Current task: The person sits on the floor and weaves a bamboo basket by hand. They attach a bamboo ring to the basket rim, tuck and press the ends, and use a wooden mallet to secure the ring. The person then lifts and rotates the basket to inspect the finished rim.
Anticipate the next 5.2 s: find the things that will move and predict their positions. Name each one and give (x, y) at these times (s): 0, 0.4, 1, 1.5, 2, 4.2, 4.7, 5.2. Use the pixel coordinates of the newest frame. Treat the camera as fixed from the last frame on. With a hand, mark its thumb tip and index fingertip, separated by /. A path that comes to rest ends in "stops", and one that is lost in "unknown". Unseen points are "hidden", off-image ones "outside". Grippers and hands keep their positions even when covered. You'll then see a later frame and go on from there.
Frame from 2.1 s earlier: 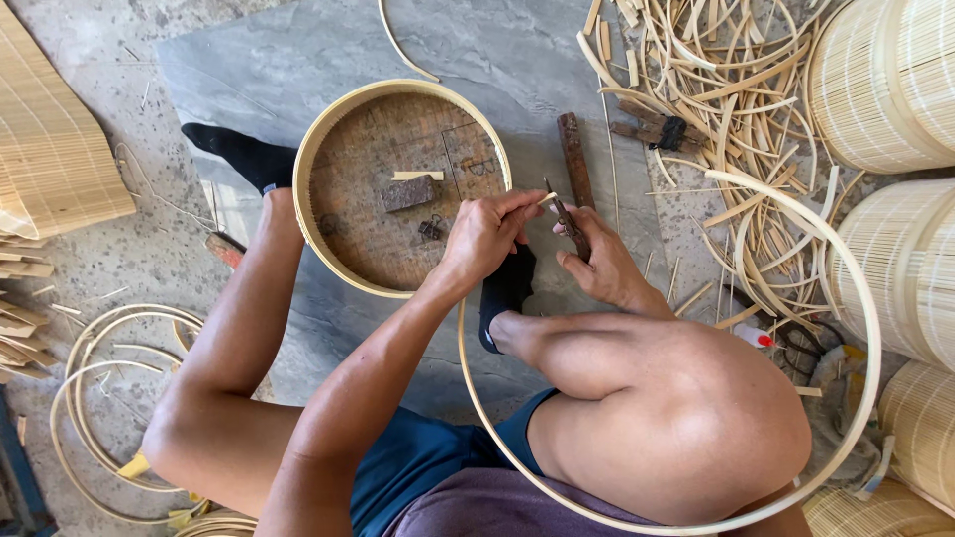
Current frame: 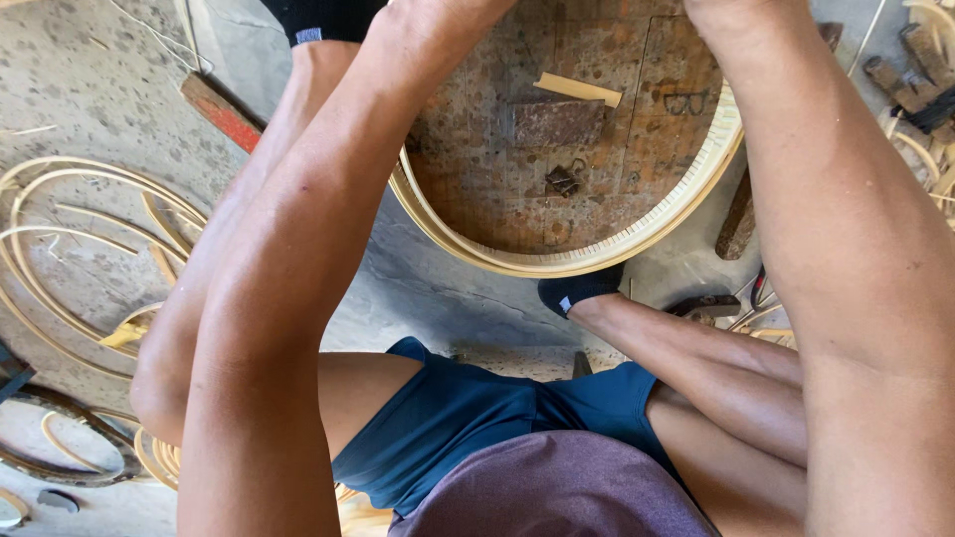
woven bamboo basket: hidden hidden (564, 93) (549, 108) (538, 109) hidden (559, 87) (563, 113)
long curved bamboo strip: hidden hidden (576, 263) (529, 260) (510, 251) hidden (542, 260) hidden

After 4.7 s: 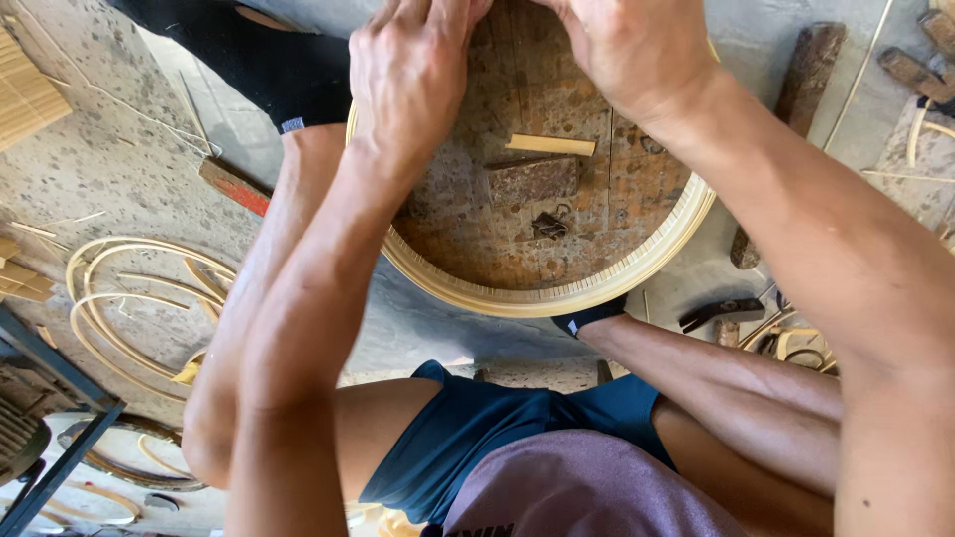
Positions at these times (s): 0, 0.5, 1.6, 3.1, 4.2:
woven bamboo basket: (534, 137) (536, 170) (545, 175) stops
dark wooden mallet bar: (791, 119) (791, 119) (791, 119) (774, 156) (787, 229)
small flat bamboo piece: (551, 145) (551, 145) (551, 145) (712, 108) (675, 136)
left hand: (465, 5)/(455, 2) (276, 163)/(298, 161) (376, 173)/(358, 131) (713, 144)/(717, 126) (706, 151)/(707, 157)

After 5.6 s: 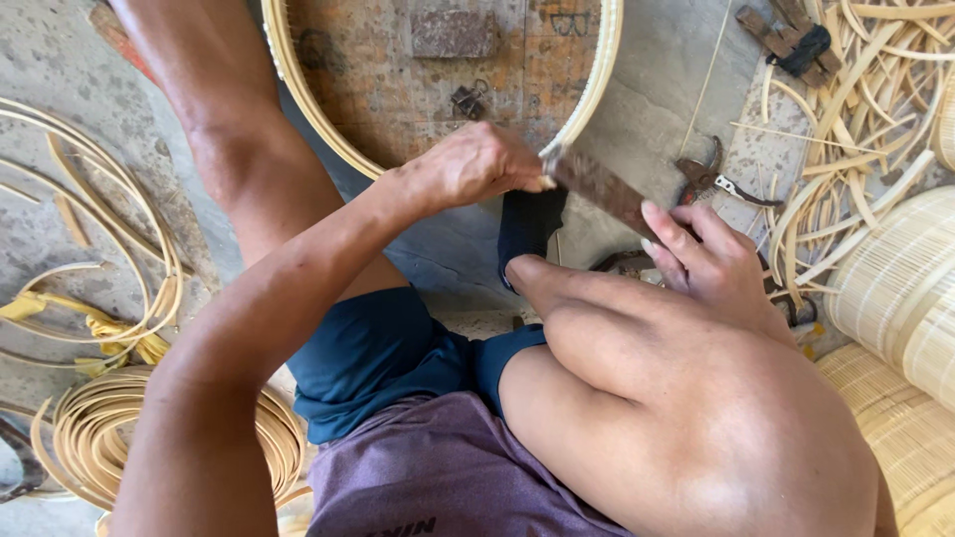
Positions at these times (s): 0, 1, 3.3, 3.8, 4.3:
dark wooden mallet bar: (612, 197) (418, 102) outside outside (709, 10)
small flat bamboo piece: (546, 180) (296, 104) hidden hidden hidden
left hand: (539, 190)/(533, 179) (299, 108)/(301, 88) unknown
right hand: (646, 250)/(643, 212) (488, 158)/(457, 102) outside (694, 26)/outside (695, 63)/(727, 3)

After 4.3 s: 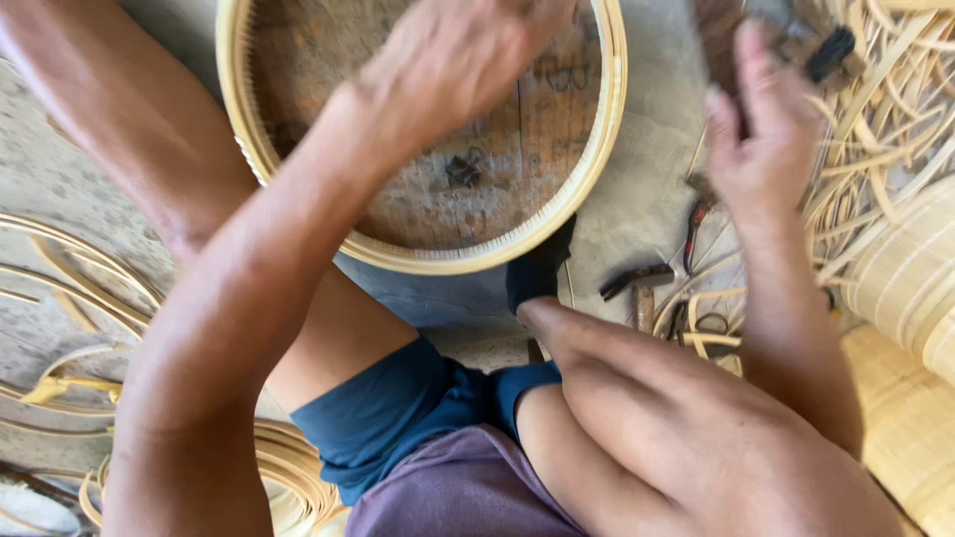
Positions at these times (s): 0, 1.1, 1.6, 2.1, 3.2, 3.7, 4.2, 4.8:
woven bamboo basket: (421, 90) (448, 89) (442, 106) (450, 97) (74, 139) (152, 113) (454, 119) (466, 110)
dark wooden mallet bar: (724, 52) (687, 379) stops
round wooden mold with handle: (440, 112) (440, 112) (440, 112) (440, 112) (443, 119) outside hidden hidden
left hand: (512, 54)/(542, 9) (184, 86)/(257, 57) (256, 91)/(275, 86) (242, 77)/(287, 75) outside outside (285, 148)/(261, 91) (297, 139)/(280, 85)
right hand: (710, 106)/(745, 49) (665, 21)/(602, 7) outside (628, 41)/(585, 49) (476, 111)/(470, 62) (477, 29)/outside unknown

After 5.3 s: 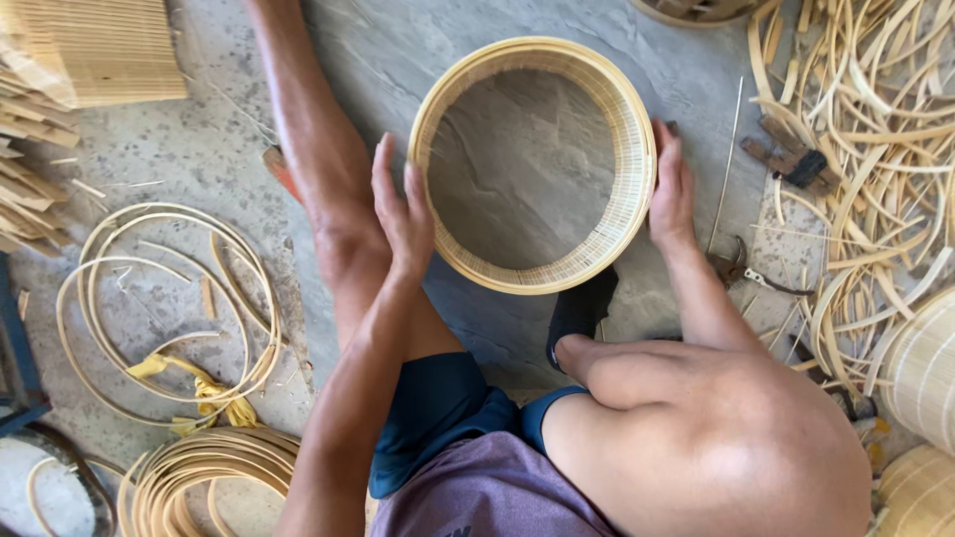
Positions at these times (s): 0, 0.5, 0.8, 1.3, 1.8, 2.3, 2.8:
woven bamboo basket: (533, 164) (599, 144) (513, 195) (486, 277) (482, 285) (497, 277) (458, 265)
left hand: (421, 174)/(406, 149) (508, 229)/(501, 224) (367, 201)/(392, 171) (391, 301)/(405, 268) (383, 310)/(402, 280) (418, 318)/(430, 286) (452, 340)/(469, 304)
right hand: (660, 153)/(651, 125) (693, 237)/(687, 203) (598, 234)/(597, 184) (550, 287)/(563, 258) (524, 315)/(544, 286) (534, 297)/(551, 260) (528, 296)/(525, 263)

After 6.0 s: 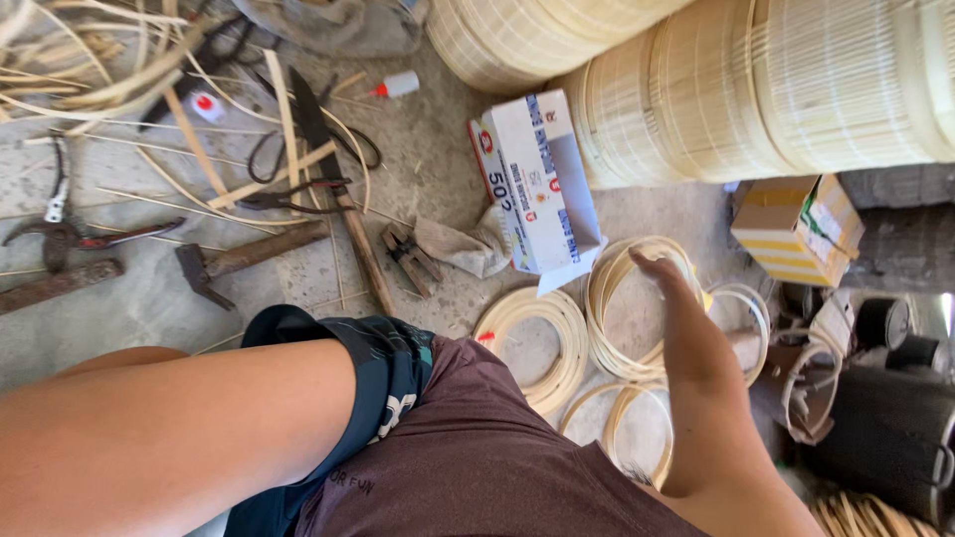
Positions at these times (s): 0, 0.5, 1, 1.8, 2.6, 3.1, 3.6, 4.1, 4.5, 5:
bundle of bamboo rings: (642, 306) (654, 306) (661, 276) hidden outside outside outside outside outside hidden
right hand: (620, 248)/(647, 265) (593, 297)/(607, 305) (639, 269)/(626, 236) outside outside outside outside outside outside outside

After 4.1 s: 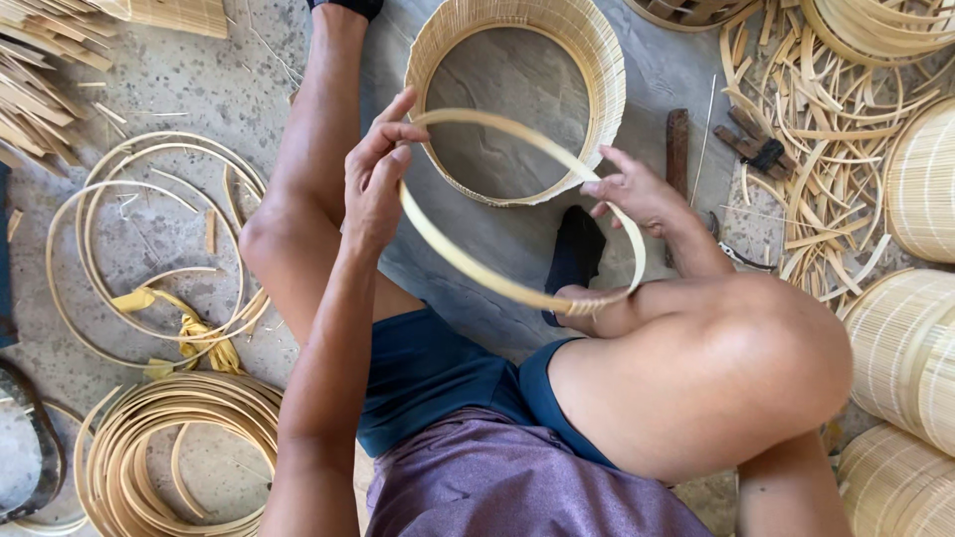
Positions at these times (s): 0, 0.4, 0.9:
single bound bamboo ring: (522, 210) (523, 92) (515, 104)
left hand: (406, 140)/(419, 131) (406, 58)/(398, 31) (408, 69)/(405, 51)
right hand: (596, 177)/(612, 136) (644, 64)/(653, 32) (617, 64)/(614, 43)

